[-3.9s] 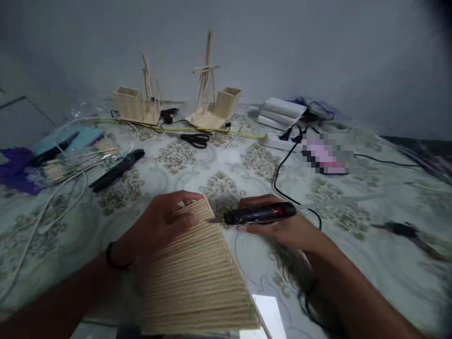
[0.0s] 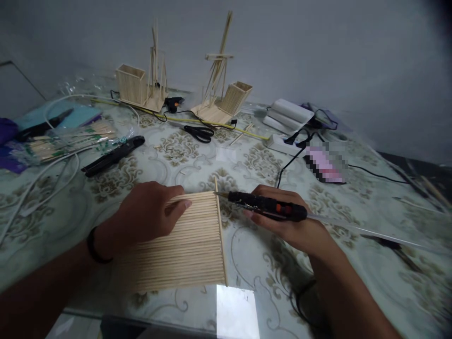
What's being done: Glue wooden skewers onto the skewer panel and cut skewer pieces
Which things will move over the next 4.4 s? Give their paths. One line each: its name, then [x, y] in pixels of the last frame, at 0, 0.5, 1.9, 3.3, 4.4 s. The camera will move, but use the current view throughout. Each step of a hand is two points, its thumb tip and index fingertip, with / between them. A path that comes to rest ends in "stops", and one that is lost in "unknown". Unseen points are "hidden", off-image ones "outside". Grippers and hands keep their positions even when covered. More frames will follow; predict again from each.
wooden skewer panel: [180, 243] [178, 239] [196, 222] [182, 195] [189, 219]
black hot glue gun with orange trigger: [267, 205] [260, 211] [268, 199] [275, 185] [241, 188]
left hand: [186, 202]/[175, 210] [182, 199]/[171, 206] [190, 185]/[175, 199] [169, 162]/[161, 176] [176, 178]/[173, 186]
right hand: [242, 209]/[256, 219] [242, 213]/[256, 224] [243, 199]/[258, 206] [254, 185]/[274, 199] [248, 200]/[245, 189]

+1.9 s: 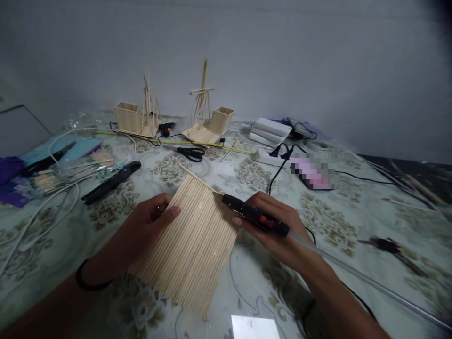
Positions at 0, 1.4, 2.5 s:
wooden skewer panel: [189, 243] [176, 217] [185, 240]
black hot glue gun with orange trigger: [254, 215] [260, 201] [235, 204]
left hand: [182, 208]/[170, 222] [162, 187]/[156, 200] [170, 201]/[168, 208]
right hand: [232, 217]/[247, 222] [242, 202]/[263, 213] [243, 215]/[239, 205]

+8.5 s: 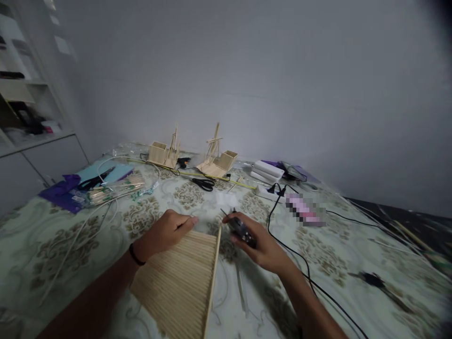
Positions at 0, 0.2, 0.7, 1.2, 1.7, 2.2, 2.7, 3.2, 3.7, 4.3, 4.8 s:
wooden skewer panel: [180, 281] [184, 285] [184, 285] [191, 267] [196, 212] [203, 208] [203, 210] [209, 233] [208, 232] [208, 230] [208, 233]
black cutting pliers: [242, 232] [233, 251] [232, 256] [255, 223] [247, 219] [242, 222] [262, 217] [274, 215] [270, 214] [267, 214] [260, 213]
left hand: [196, 218]/[176, 231] [198, 224]/[180, 236] [200, 226]/[181, 237] [193, 210]/[180, 226] [181, 198]/[176, 207] [185, 208]/[187, 213] [180, 202]/[179, 210] [190, 205]/[188, 194] [190, 208]/[189, 191] [191, 209]/[191, 193] [193, 210]/[192, 195]
right hand: [230, 237]/[225, 224] [228, 254]/[218, 234] [222, 254]/[226, 257] [235, 223]/[235, 236] [244, 217]/[230, 220] [233, 222]/[231, 229] [245, 212]/[248, 235] [253, 215]/[247, 219] [244, 215]/[244, 220] [243, 213]/[243, 227] [243, 221]/[247, 231]

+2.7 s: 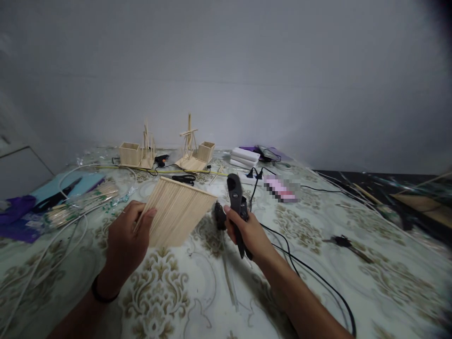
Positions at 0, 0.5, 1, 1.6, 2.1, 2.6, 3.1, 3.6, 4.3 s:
wooden skewer panel: [177, 213] [186, 236] [186, 235] [186, 232] [187, 236] [187, 236] [181, 234] [180, 234] [181, 297]
black cutting pliers: [238, 207] [248, 203] [245, 203] [243, 203] [237, 204] [236, 204] [265, 192] [276, 188] [186, 196]
left hand: [148, 210]/[150, 218] [162, 209]/[160, 197] [164, 212]/[162, 194] [165, 213]/[164, 195] [167, 214]/[167, 197] [168, 213]/[167, 197] [161, 209]/[159, 193] [161, 210]/[161, 193] [185, 251]/[198, 228]
right hand: [221, 206]/[228, 228] [228, 208]/[224, 212] [220, 209]/[222, 213] [219, 207]/[223, 220] [221, 215]/[227, 223] [225, 216]/[227, 221] [247, 200]/[247, 208] [258, 192]/[259, 201] [192, 201]/[192, 192]

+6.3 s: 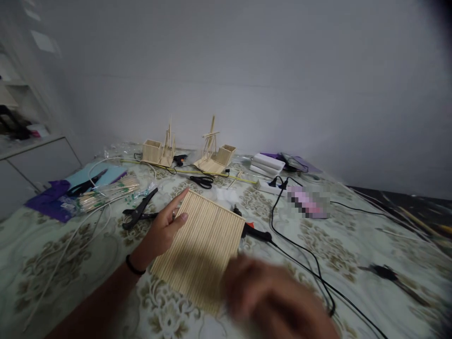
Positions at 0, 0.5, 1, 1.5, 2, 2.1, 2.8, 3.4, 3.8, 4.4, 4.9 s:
wooden skewer panel: [200, 250] [214, 256] [214, 262] [231, 276] [233, 288] [232, 289] [226, 292] [227, 291] [228, 291] [229, 292] [231, 294]
left hand: [187, 213]/[187, 189] [195, 221]/[188, 196] [191, 206]/[188, 209] [202, 221]/[200, 236] [228, 264]/[233, 249] [227, 263]/[234, 253] [223, 254]/[229, 253] [225, 255]/[230, 254] [219, 252]/[227, 251] [219, 254]/[228, 248] [219, 256]/[226, 247]

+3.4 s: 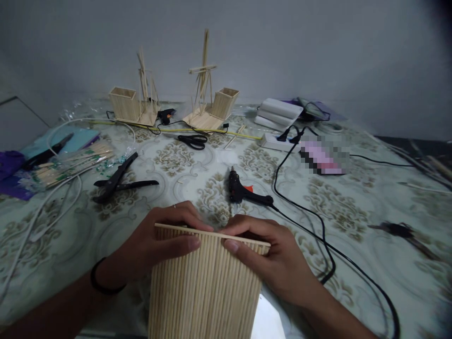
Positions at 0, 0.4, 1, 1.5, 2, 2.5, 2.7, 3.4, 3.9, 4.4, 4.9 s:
wooden skewer panel: [205, 286] [206, 286] [209, 285] [212, 285] [211, 287] [209, 283] [207, 284] [212, 281] [209, 280] [204, 282] [204, 276]
left hand: [205, 240]/[214, 235] [198, 236]/[211, 231] [199, 236]/[212, 227] [201, 236]/[211, 223] [202, 244]/[207, 234] [203, 236]/[207, 234] [201, 238]/[205, 237] [206, 242]/[217, 225] [203, 234]/[212, 229] [200, 236]/[210, 231] [198, 228]/[208, 223]
right hand: [220, 238]/[217, 241] [220, 235]/[214, 237] [222, 232]/[214, 235] [224, 230]/[218, 235] [221, 231]/[216, 238] [223, 230]/[215, 235] [222, 231]/[211, 233] [227, 227]/[220, 230] [240, 231]/[215, 225] [246, 240]/[215, 227] [235, 228]/[223, 221]

